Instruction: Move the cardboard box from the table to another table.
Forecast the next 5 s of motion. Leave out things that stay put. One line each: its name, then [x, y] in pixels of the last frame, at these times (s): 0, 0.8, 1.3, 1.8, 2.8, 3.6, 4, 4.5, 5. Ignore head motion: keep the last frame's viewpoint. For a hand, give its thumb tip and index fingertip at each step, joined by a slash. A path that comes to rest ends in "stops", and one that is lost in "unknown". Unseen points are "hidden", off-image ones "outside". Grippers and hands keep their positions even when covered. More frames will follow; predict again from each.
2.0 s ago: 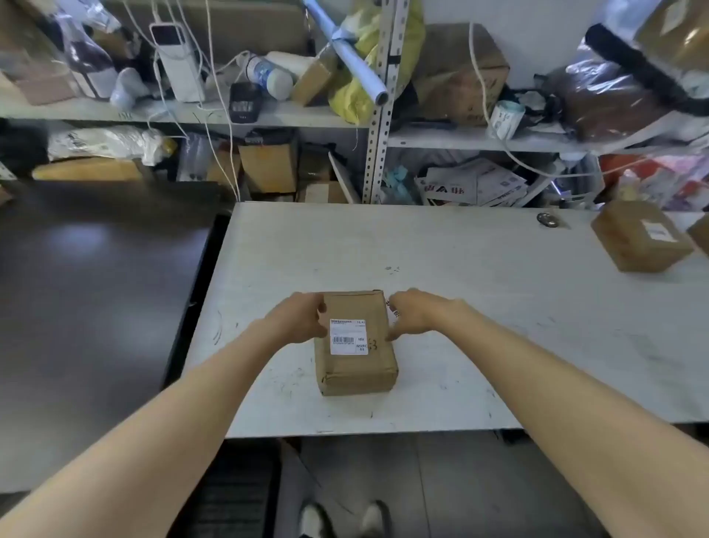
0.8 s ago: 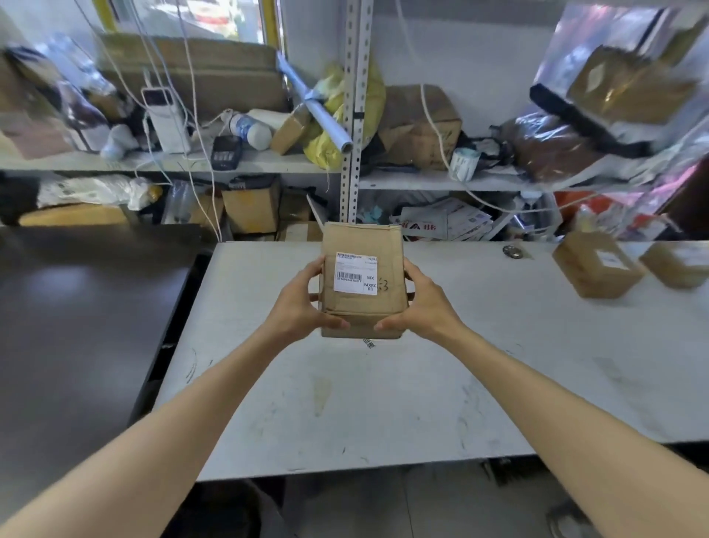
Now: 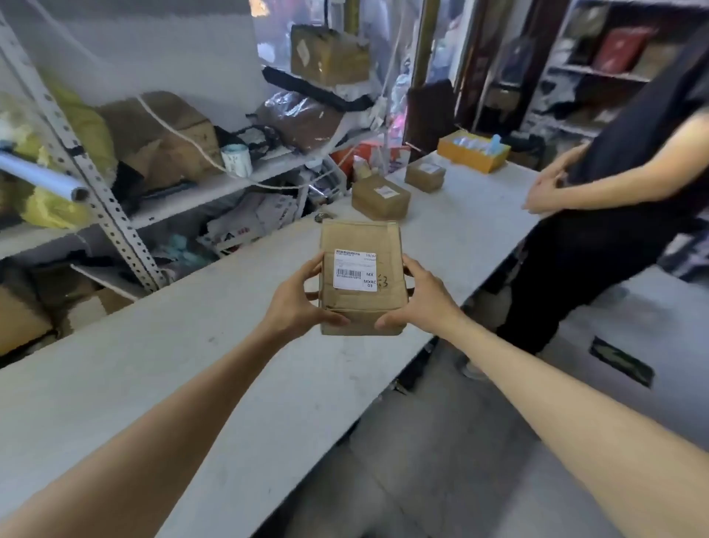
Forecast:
large brown cardboard box: [362, 277] outside hidden hidden hidden hidden hidden hidden hidden
white shipping label: [354, 271] outside hidden hidden hidden hidden hidden hidden hidden
left hand: [349, 324]/[329, 250] outside unknown

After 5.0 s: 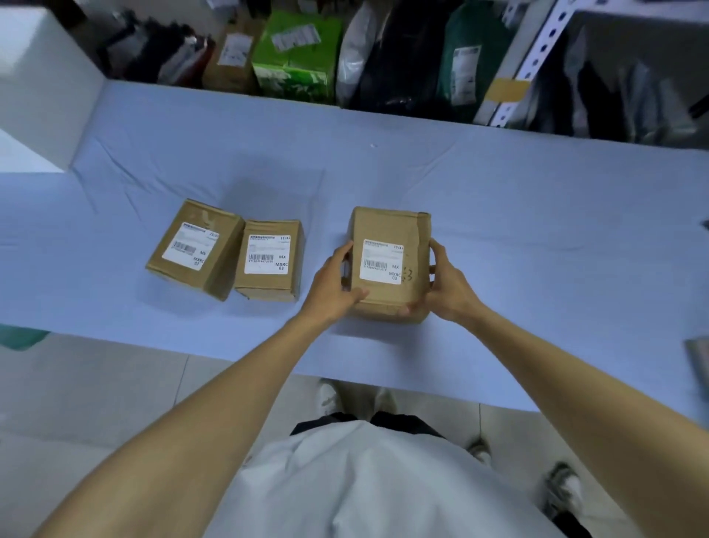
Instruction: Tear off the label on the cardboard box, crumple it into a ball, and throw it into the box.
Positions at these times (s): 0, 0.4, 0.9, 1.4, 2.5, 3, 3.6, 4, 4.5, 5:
left hand: [368, 290]/[350, 241] [368, 289]/[354, 242] [367, 290]/[365, 237] [368, 292]/[359, 243] [365, 259]/[355, 234] [367, 285]/[351, 249] [362, 282]/[359, 238] [365, 254]/[361, 245] [366, 245]/[363, 244] [366, 248]/[364, 246]
right hand: [403, 310]/[426, 238] [393, 303]/[417, 244] [392, 305]/[426, 234] [393, 304]/[427, 232] [393, 304]/[429, 232] [391, 307]/[427, 232] [393, 316]/[438, 228] stops

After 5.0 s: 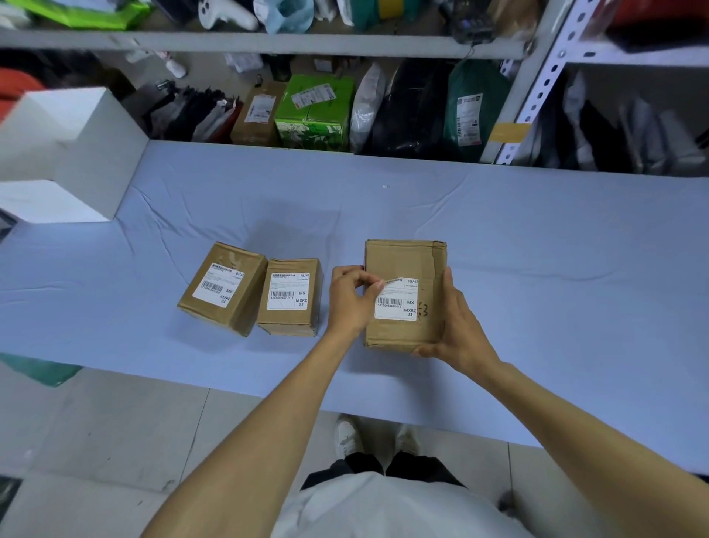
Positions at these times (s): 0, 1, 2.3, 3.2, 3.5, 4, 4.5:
left hand: [381, 283]/[379, 282] [382, 280]/[381, 280] [377, 288]/[376, 290] [384, 285]/[381, 286] [385, 284]/[382, 286] [385, 288]/[383, 289] [381, 293]/[379, 297]

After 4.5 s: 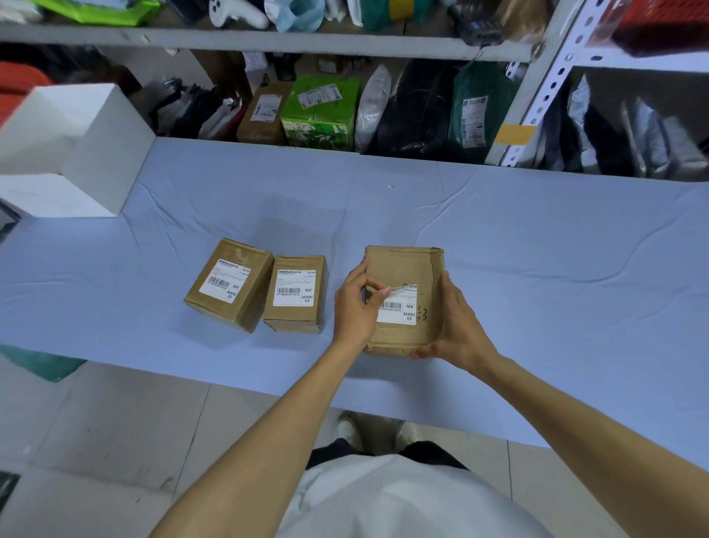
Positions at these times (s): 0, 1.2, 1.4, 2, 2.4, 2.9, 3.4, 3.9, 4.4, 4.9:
left hand: [387, 291]/[385, 295] [386, 288]/[383, 288] [387, 286]/[384, 288] [388, 284]/[384, 285] [389, 284]/[384, 286] [389, 284]/[386, 287] [388, 283]/[384, 286] [388, 284]/[384, 284] [390, 282]/[386, 281] [391, 275]/[388, 278]
right hand: [408, 356]/[447, 268] [404, 347]/[443, 260] stops

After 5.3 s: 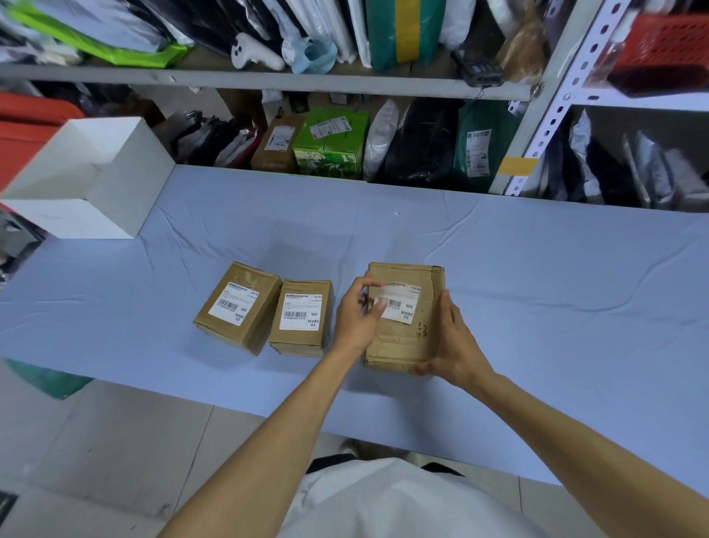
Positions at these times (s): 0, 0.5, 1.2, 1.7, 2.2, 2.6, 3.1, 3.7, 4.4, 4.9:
large brown cardboard box: [404, 316] [403, 323] [416, 336] [418, 337] [420, 342] [427, 344] [414, 333] [415, 331] [416, 339] [416, 339]
white shipping label: [398, 303] [346, 243] [352, 261] [352, 261] [351, 260] [366, 262] [352, 261] [363, 266] [399, 275] [398, 291]
left hand: [384, 303]/[384, 286] [384, 317]/[342, 259] [393, 340]/[350, 280] [393, 335]/[355, 278] [392, 342]/[350, 278] [399, 343]/[357, 278] [390, 334]/[344, 276] [372, 300]/[355, 259] [389, 288]/[379, 261] [387, 281]/[381, 283]
right hand: [407, 370]/[444, 281] [405, 372]/[443, 292] [428, 313]/[453, 294] [425, 312]/[459, 306] [424, 309]/[462, 302] [409, 315]/[463, 305] [414, 329]/[448, 303] [450, 312]/[453, 307] [405, 290]/[406, 256] [413, 287]/[410, 292]

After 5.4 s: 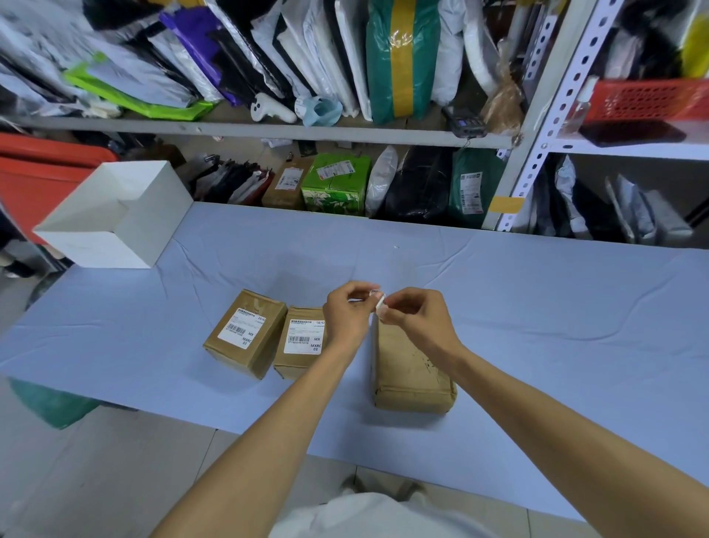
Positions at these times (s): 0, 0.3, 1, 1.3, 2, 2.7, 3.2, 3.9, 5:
white shipping label: [380, 302] [390, 315] [379, 301] [394, 303] [380, 301] [341, 308] [242, 333] [52, 334] [30, 160]
left hand: [380, 291]/[376, 284] [392, 301]/[391, 298] [388, 302]/[383, 300] [394, 301]/[395, 296] [376, 298]/[377, 299] [332, 298]/[335, 304] [238, 330]/[235, 329] [48, 339]/[49, 334] [0, 197]/[14, 203]
right hand: [380, 310]/[380, 309] [401, 323]/[395, 319] [388, 305]/[388, 297] [394, 301]/[395, 303] [376, 303]/[376, 304] [341, 309]/[343, 310] [247, 339]/[243, 333] [51, 344]/[48, 339] [16, 174]/[19, 173]

